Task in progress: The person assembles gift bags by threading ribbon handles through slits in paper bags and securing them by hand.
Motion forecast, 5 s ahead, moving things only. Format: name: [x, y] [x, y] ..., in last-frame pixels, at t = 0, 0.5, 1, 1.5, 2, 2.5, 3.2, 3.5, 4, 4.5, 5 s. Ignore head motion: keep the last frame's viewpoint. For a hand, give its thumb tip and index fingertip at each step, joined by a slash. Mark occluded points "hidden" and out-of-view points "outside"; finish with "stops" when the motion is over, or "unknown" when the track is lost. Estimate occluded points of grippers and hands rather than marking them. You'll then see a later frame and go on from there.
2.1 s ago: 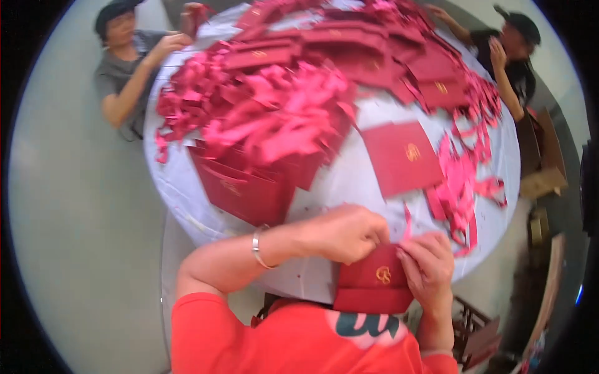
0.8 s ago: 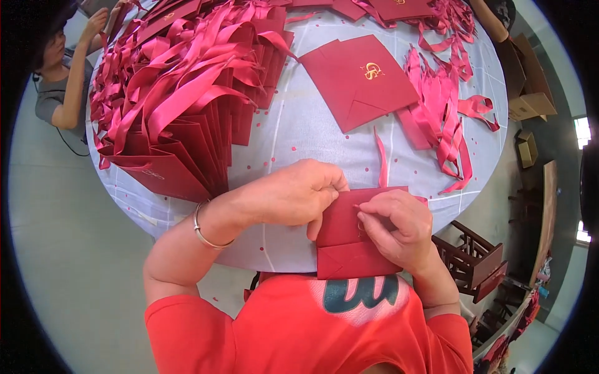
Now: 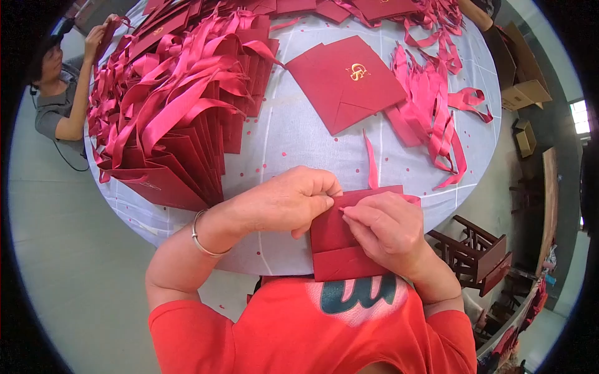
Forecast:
red paper gift bag with gold logo: [354, 237] [350, 242] [363, 246] [360, 245] [361, 244] [360, 242] [360, 243] [361, 243] [362, 242] [360, 241] [424, 177]
pink satin ribbon handle: [373, 180] [370, 174] [382, 232] [388, 237] [369, 200] [371, 197] [368, 187] [371, 186] [368, 179] [364, 178] [415, 136]
left hand: [329, 202]/[335, 208] [325, 201]/[334, 206] [333, 216]/[334, 204] [328, 223]/[322, 200] [335, 218]/[334, 204] [336, 215]/[336, 201] [338, 217]/[339, 202] [335, 217]/[340, 207] [337, 216]/[341, 203] [332, 204]/[331, 185] [326, 151]/[335, 151]
right hand: [351, 217]/[354, 211] [342, 212]/[345, 208] [347, 197]/[343, 185] [333, 206]/[323, 194] [364, 133]/[369, 128] [362, 148]/[364, 140] [348, 147]/[350, 144] [344, 142]/[353, 141] [359, 116]/[370, 113] [415, 244]/[418, 239] [442, 232]/[453, 229]

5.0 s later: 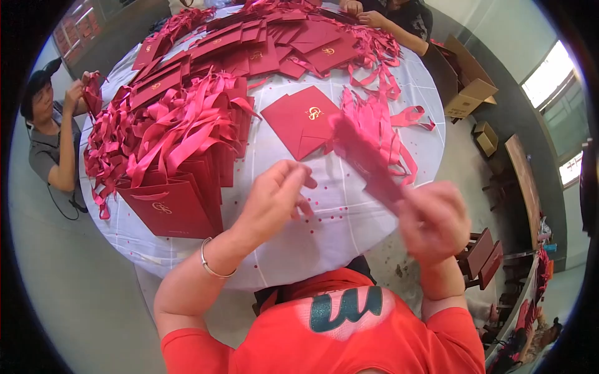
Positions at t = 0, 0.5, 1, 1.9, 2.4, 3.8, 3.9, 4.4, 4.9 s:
red paper gift bag with gold logo: [370, 166] [315, 230] [320, 226] [319, 236] [318, 230] [318, 238] stops
pink satin ribbon handle: [351, 136] [317, 166] [315, 160] [275, 169] [316, 167] [319, 170] stops
pink satin ribbon handle: hidden hidden [363, 141] [330, 202] [377, 186] stops
left hand: [299, 173]/[306, 174] [298, 190]/[300, 180] [310, 191]/[311, 180] [325, 195]/[329, 195] [306, 190]/[309, 181] [314, 201]/[319, 203] [315, 202]/[320, 205] [316, 205]/[321, 204] [315, 205]/[316, 202]
right hand: [399, 205]/[402, 194] [301, 266]/[306, 246] [359, 155]/[366, 152] [328, 180]/[325, 176] [359, 222]/[361, 211] [337, 218]/[339, 206] [338, 215]/[340, 204] [337, 208]/[338, 201] [335, 212]/[338, 207]

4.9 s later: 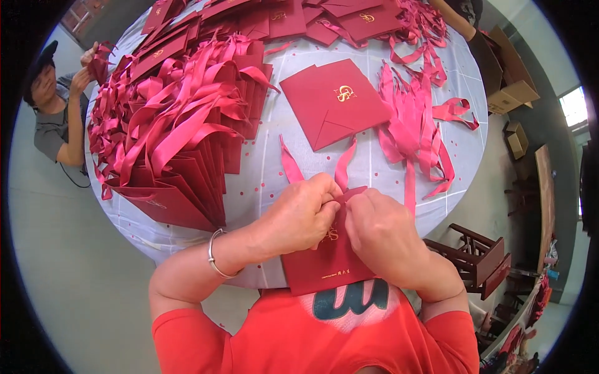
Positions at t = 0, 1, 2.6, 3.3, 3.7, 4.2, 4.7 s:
red paper gift bag with gold logo: [332, 243] [337, 258] [335, 257] [334, 257] [334, 258] [332, 255] [332, 252]
pink satin ribbon handle: [343, 166] [296, 183] [298, 180] [297, 180] [297, 181] [295, 179] [291, 176]
pink satin ribbon handle: [410, 192] [395, 242] [408, 204] [430, 215] [421, 241] [385, 216] [413, 200]
left hand: [332, 205]/[333, 201] [350, 222]/[341, 214] [351, 221]/[347, 216] [348, 221]/[346, 216] [354, 218]/[346, 218] [331, 216]/[337, 206] [344, 215]/[329, 207]
right hand: [353, 216]/[358, 212] [351, 215]/[340, 203] [409, 182]/[411, 182] [485, 182]/[463, 151] [461, 262]/[464, 215] [387, 226]/[400, 210] [500, 159]/[476, 138]

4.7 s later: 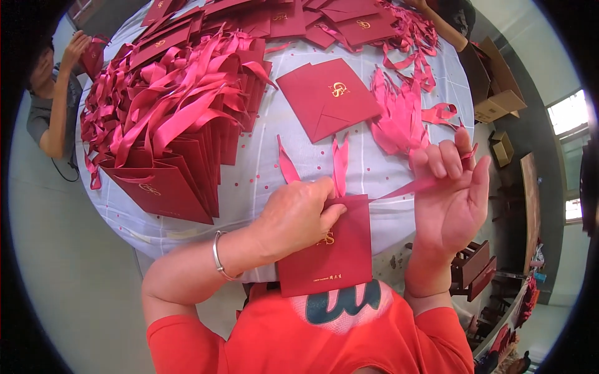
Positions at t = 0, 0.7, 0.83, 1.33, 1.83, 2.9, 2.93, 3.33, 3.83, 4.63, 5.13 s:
red paper gift bag with gold logo: [325, 246] [324, 248] [324, 248] [333, 238] [353, 242] [351, 244] [351, 243] [349, 244] [351, 247] [348, 252] [352, 253]
pink satin ribbon handle: [288, 168] [289, 170] [287, 169] [294, 161] [299, 172] [300, 175] [300, 174] [296, 172] [294, 174] [298, 173] [302, 179]
pink satin ribbon handle: [407, 190] [391, 208] [362, 209] [353, 178] [354, 176] [358, 186] [359, 186] [358, 186] [356, 181] [354, 233] [369, 245]
left hand: [337, 209]/[323, 201] [330, 209]/[328, 201] [325, 207]/[328, 197] [306, 204]/[318, 206] [312, 213]/[321, 215] [322, 218]/[330, 221] [323, 218]/[330, 222] [323, 219]/[330, 219] [321, 220]/[325, 220] [322, 213]/[327, 212] [327, 229]/[320, 219]
right hand: [487, 153]/[465, 132] [452, 197]/[447, 158] [373, 206]/[371, 183] [364, 203]/[362, 190] [367, 196]/[364, 182] [345, 228]/[348, 222] [345, 228]/[349, 221] [345, 225]/[351, 218] [340, 222]/[343, 218] [338, 210]/[343, 200] [336, 222]/[318, 211]

